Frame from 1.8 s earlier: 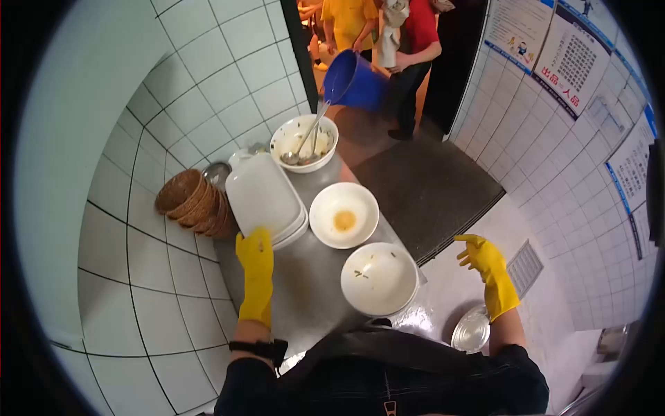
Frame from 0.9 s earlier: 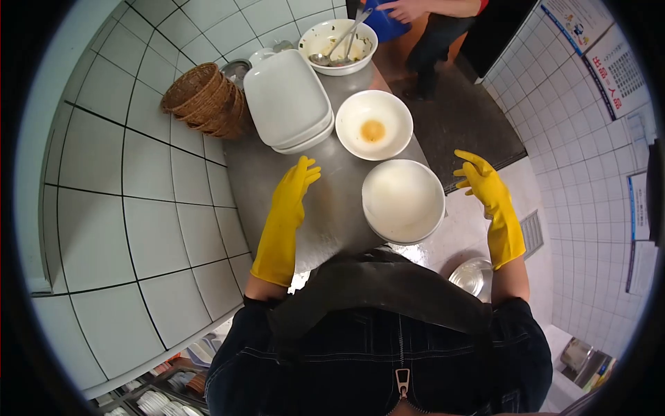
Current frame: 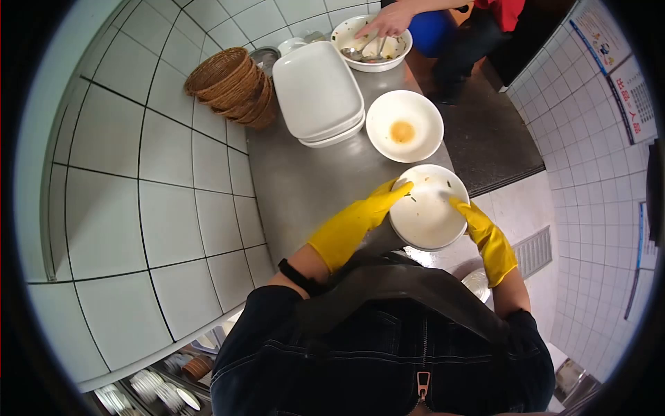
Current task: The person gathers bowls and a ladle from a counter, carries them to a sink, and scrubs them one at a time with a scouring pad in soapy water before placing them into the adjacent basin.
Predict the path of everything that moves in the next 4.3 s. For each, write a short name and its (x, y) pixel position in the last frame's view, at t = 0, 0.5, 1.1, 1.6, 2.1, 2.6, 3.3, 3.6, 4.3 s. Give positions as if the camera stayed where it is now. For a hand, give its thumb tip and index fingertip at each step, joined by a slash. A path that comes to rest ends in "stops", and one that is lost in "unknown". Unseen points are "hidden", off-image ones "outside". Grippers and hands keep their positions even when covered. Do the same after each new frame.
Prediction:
white bowl with blue floral pattern: (428, 205) (430, 206) (426, 206) (361, 212) (336, 240) (259, 328) (170, 335) (159, 340) (130, 255)
left hand: (411, 184)/(413, 180) (407, 184)/(412, 179) (396, 190)/(401, 182) (312, 222)/(316, 200) (304, 255)/(297, 229) (239, 338)/(236, 321) (162, 353)/(161, 350) (154, 356)/(157, 356) (121, 262)/(122, 256)
right hand: (454, 200)/(448, 194) (451, 201)/(446, 192) (450, 200)/(444, 191) (391, 185)/(378, 175) (349, 204)/(346, 208) (260, 307)/(263, 307) (158, 318)/(161, 320) (144, 324)/(147, 328) (131, 242)/(135, 241)

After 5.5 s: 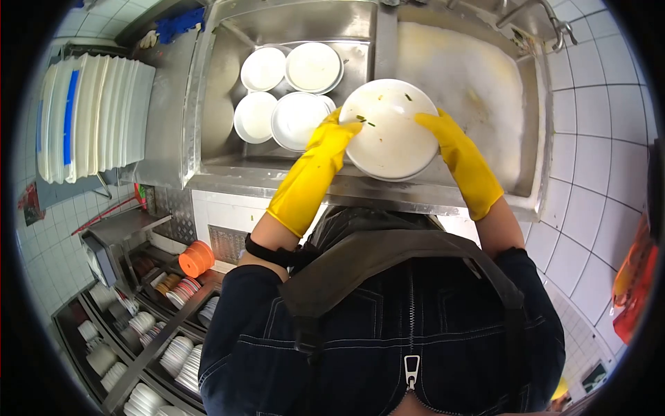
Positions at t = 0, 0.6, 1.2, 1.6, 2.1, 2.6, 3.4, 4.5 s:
white bowl with blue floral pattern: (390, 128) (394, 126) (293, 133) (177, 154) (155, 149) (144, 150) (212, 110) (439, 138)
white bowl with blue floral pattern: hidden hidden hidden hidden (167, 173) (155, 149) stops
white bowl with blue floral pattern: hidden hidden hidden hidden (177, 171) (169, 157) stops
left hand: (361, 126)/(356, 108) (363, 124)/(360, 116) (261, 150)/(250, 135) (166, 169)/(158, 160) (148, 164)/(144, 157) (137, 165)/(129, 158) (170, 134)/(172, 100) (433, 132)/(422, 126)
right hand: (418, 116)/(411, 109) (419, 121)/(417, 115) (318, 113)/(318, 99) (180, 136)/(185, 128) (156, 135)/(162, 125) (151, 134)/(150, 123) (241, 101)/(244, 91) (458, 137)/(455, 127)

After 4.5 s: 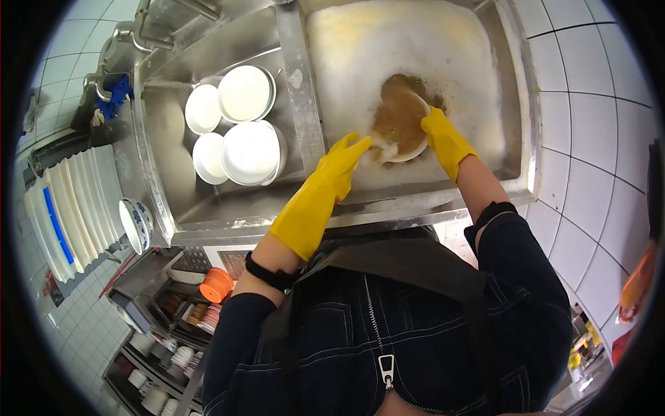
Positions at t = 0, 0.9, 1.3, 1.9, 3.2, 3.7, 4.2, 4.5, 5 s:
white bowl with blue floral pattern: (400, 127) (368, 122) (366, 124) (359, 126) (376, 129) (377, 132) (375, 127) (374, 130) (379, 133)
gray steel scouring pad: outside outside outside (403, 61) (374, 153) (369, 118) (366, 112) (353, 117) (358, 116)
left hand: (370, 144)/(362, 133) (367, 132)/(341, 107) (368, 134)/(338, 110) (362, 132)/(337, 128) (371, 135)/(350, 117) (371, 142)/(358, 113) (369, 137)/(364, 117) (368, 139)/(362, 122) (366, 142)/(360, 131)
right hand: (421, 122)/(416, 109) (397, 44)/(393, 33) outside (408, 70)/(413, 63) (379, 156)/(366, 148) (370, 111)/(367, 107) (365, 107)/(367, 94) (358, 115)/(348, 106) (364, 110)/(347, 103)

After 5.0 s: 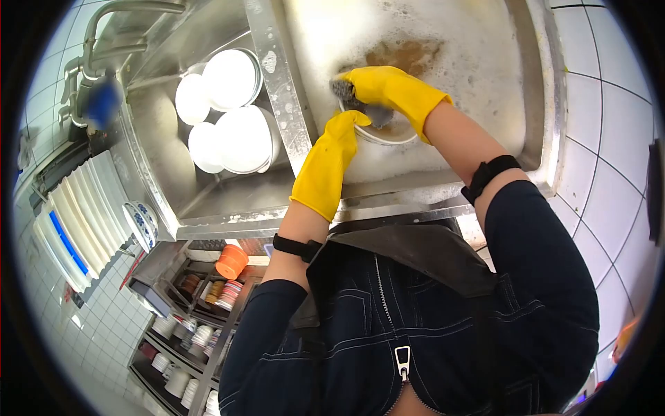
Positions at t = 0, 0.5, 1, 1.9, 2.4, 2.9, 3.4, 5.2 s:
white bowl with blue floral pattern: (378, 112) (367, 108) (357, 103) (365, 101) (372, 100) (374, 100) (379, 80) (376, 102)
gray steel scouring pad: (351, 96) (373, 89) (370, 130) (374, 129) (365, 111) (387, 94) (401, 85) (373, 73)
left hand: (362, 124)/(357, 110) (356, 115)/(349, 99) (342, 100)/(338, 101) (358, 98)/(343, 82) (367, 102)/(350, 75) (366, 109)/(348, 74) (381, 107)/(356, 61) (366, 99)/(371, 99)
right hand: (358, 90)/(338, 82) (372, 76)/(373, 77) (378, 132)/(368, 121) (374, 127)/(363, 119) (347, 89)/(338, 79) (388, 86)/(384, 78) (395, 63)/(381, 66) (372, 87)/(375, 70)

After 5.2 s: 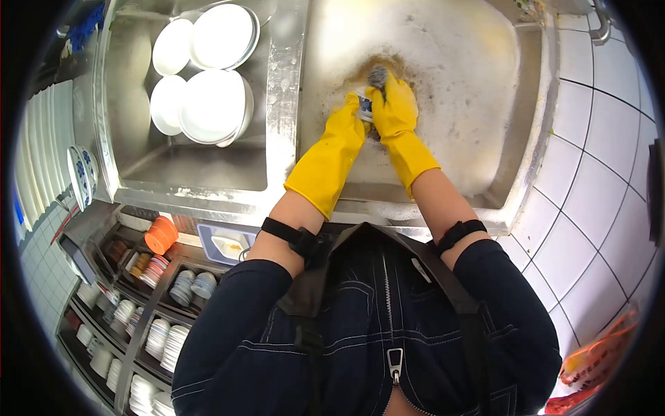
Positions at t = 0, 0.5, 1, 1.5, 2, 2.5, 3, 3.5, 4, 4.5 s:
white bowl with blue floral pattern: (366, 106) (366, 110) (362, 120) (364, 125) (368, 96) (379, 85) (367, 80) (369, 76) (395, 99) (411, 93)
gray steel scouring pad: (378, 78) (359, 91) (365, 91) (376, 111) (386, 131) (414, 85) (411, 82) (424, 121) (447, 179) (440, 164)
left hand: (357, 100)/(360, 101) (361, 92)/(365, 90) (362, 108)/(362, 108) (365, 108)/(369, 108) (353, 78)/(360, 77) (378, 74)/(381, 76) (356, 60)/(360, 64) (320, 61)/(340, 53) (338, 72)/(361, 68) (322, 81)/(334, 76)
right hand: (372, 91)/(381, 75) (368, 100)/(361, 76) (356, 85)/(362, 84) (365, 78)/(364, 83) (399, 94)/(395, 97) (410, 87)/(411, 75) (406, 85)/(410, 80) (437, 85)/(419, 77) (454, 138)/(419, 126) (438, 100)/(414, 89)

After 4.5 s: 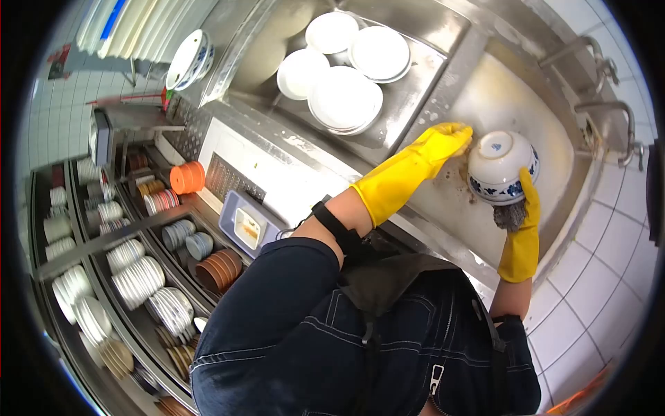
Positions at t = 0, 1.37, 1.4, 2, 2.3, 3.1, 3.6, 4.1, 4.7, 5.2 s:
white bowl with blue floral pattern: (502, 166) (342, 96) (340, 96) (345, 101) stops
white bowl with blue floral pattern: (188, 59) (188, 59) (188, 59) (193, 62) (190, 61) (202, 41) (466, 149) (490, 172) (494, 180) (471, 168)
gray steel scouring pad: (509, 214) (337, 108) (336, 110) (324, 97) (365, 93) (430, 109) (505, 196) (477, 212) (481, 216) hidden
left hand: (468, 129)/(467, 131) (140, 102)/(151, 100) (143, 102)/(154, 99) (182, 81)/(182, 83) (178, 79)/(179, 80) (179, 57)/(177, 46) (434, 135)/(441, 113) (488, 173)/(491, 146) (478, 192)/(494, 161) (474, 170)/(470, 148)
right hand: (525, 171)/(510, 163) (320, 80)/(326, 83) (317, 81)/(324, 84) (313, 104)/(328, 101) (355, 79)/(366, 86) (432, 91)/(432, 92) (505, 180)/(507, 183) (484, 182)/(479, 183) (487, 189)/(488, 187) (472, 180)/(470, 178)

